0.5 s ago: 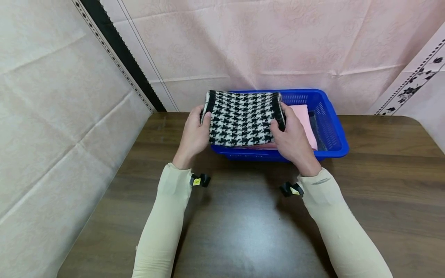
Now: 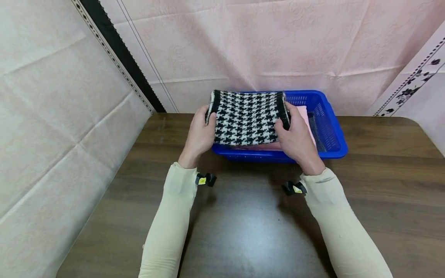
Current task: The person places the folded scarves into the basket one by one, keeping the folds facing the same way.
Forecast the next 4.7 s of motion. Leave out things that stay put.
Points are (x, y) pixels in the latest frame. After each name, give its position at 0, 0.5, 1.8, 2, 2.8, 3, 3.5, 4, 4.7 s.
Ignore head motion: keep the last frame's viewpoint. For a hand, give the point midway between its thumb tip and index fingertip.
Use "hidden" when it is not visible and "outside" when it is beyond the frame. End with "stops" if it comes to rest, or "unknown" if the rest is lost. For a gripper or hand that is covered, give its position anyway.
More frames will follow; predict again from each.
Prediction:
black-and-white houndstooth folded scarf: (248, 117) (254, 117) (265, 116) (265, 116) (268, 118) (269, 120) (271, 119) (272, 121) (272, 123)
left hand: (213, 108) (218, 109) (231, 112) (232, 113) (236, 114) (238, 114) (241, 114) (243, 116) (241, 120)
right hand: (278, 108) (285, 105) (295, 106) (295, 106) (298, 108) (299, 108) (302, 108) (302, 110) (303, 114)

